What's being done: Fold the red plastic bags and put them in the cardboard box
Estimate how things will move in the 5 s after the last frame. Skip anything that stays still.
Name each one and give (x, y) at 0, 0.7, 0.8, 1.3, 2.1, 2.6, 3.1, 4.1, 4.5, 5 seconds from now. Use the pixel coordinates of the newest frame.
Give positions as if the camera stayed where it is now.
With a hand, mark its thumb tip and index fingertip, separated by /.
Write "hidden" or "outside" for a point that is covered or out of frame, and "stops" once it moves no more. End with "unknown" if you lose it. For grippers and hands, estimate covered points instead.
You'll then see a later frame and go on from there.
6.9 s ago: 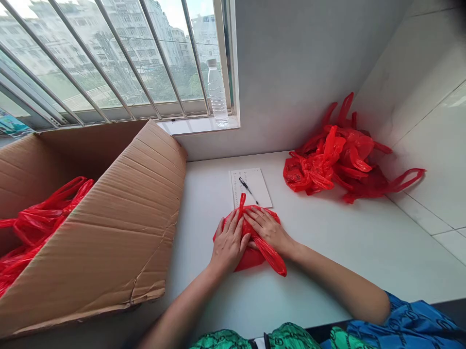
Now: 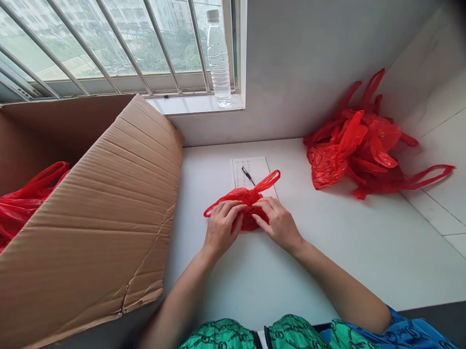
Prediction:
red plastic bag: (245, 207) (247, 211) (247, 211) (246, 215) (251, 227) (255, 230) (255, 239) (260, 219) (249, 210) (252, 225)
left hand: (239, 215)/(244, 205) (246, 225)/(242, 205) (246, 225)/(242, 205) (249, 220)/(240, 216) (249, 220)/(245, 209) (254, 224)/(253, 220) (260, 235)/(252, 223) (241, 214)/(239, 202) (230, 213)/(233, 213) (241, 228)/(237, 215)
right hand: (258, 214)/(254, 206) (255, 222)/(252, 204) (255, 222)/(252, 204) (254, 228)/(248, 211) (254, 215)/(253, 203) (258, 211)/(258, 214) (259, 212)/(265, 220) (272, 201)/(271, 206) (277, 205)/(270, 202) (275, 219)/(276, 216)

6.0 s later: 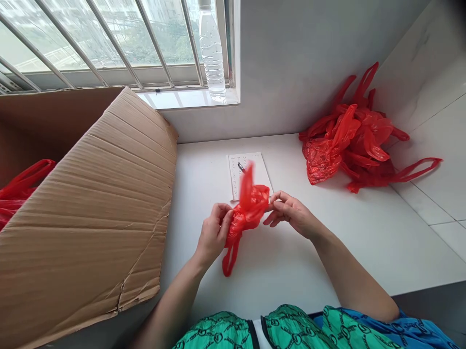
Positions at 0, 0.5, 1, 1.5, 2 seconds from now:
red plastic bag: (248, 209) (243, 219) (247, 225) (244, 228) (241, 230)
left hand: (232, 212)/(233, 216) (226, 207)/(224, 203) (248, 223)/(249, 201) (247, 225)/(244, 203) (229, 209)/(227, 207)
right hand: (271, 206)/(271, 208) (263, 214)/(262, 204) (255, 225)/(246, 200) (250, 229)/(241, 205) (267, 209)/(259, 198)

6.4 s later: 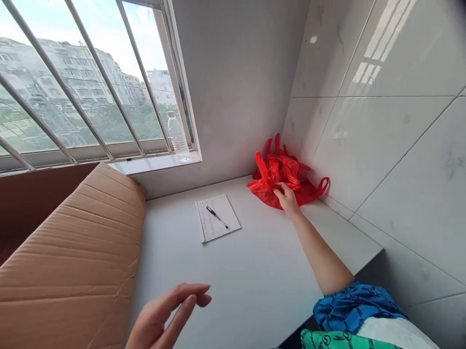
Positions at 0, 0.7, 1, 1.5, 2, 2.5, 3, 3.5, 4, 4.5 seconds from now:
red plastic bag: (268, 190) (226, 243) (222, 251) (213, 253) (216, 254) (217, 254) (217, 254) (216, 256) (219, 248) (221, 246)
right hand: (273, 188)/(271, 188) (236, 219)/(232, 222) (229, 230)/(227, 227) (217, 258)/(219, 252) (221, 247)/(225, 252) (223, 244)/(227, 251) (224, 243)/(231, 250) (224, 245)/(229, 251) (228, 234)/(233, 245) (232, 232)/(233, 241)

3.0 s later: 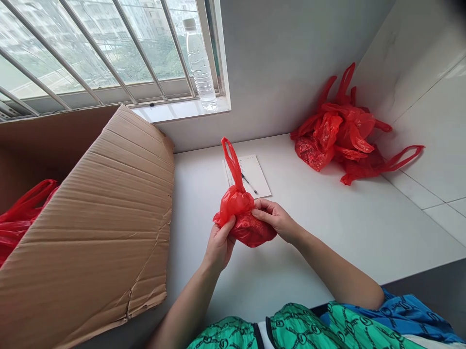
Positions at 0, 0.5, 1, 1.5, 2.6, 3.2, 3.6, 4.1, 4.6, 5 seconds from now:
left hand: (234, 215)/(239, 211) (232, 216)/(237, 211) (239, 219)/(243, 213) (237, 217)/(241, 214) (212, 207)/(212, 202) (237, 224)/(237, 213) (229, 217)/(233, 211) (249, 246)/(243, 240) (228, 213)/(230, 221) (240, 223)/(237, 219)
right hand: (253, 211)/(260, 217) (253, 213)/(257, 218) (258, 201)/(261, 211) (262, 199)/(262, 208) (270, 198)/(267, 198) (263, 229)/(282, 233) (260, 234)/(274, 237) (264, 228)/(267, 229) (258, 213)/(265, 226) (247, 226)/(245, 225)

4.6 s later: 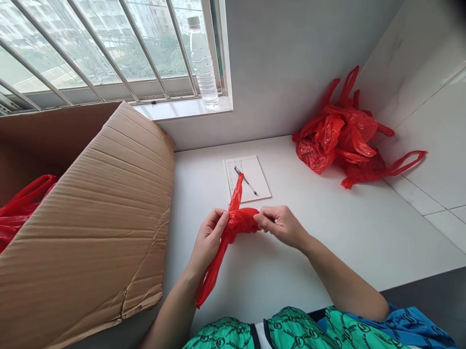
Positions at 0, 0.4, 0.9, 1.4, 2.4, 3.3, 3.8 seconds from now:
red plastic bag: (240, 222) (240, 226) (248, 229) (247, 233) (242, 243) stops
left hand: (227, 214)/(228, 222) (239, 225)/(236, 220) (233, 221)/(234, 219) (237, 221)/(235, 224) (230, 223)/(240, 215) (249, 234)/(240, 207) (224, 215)/(223, 212)
right hand: (257, 215)/(264, 228) (246, 228)/(244, 226) (255, 217)/(253, 208) (258, 217)/(254, 206) (237, 244)/(236, 210) (240, 238)/(238, 209) (263, 207)/(258, 191)

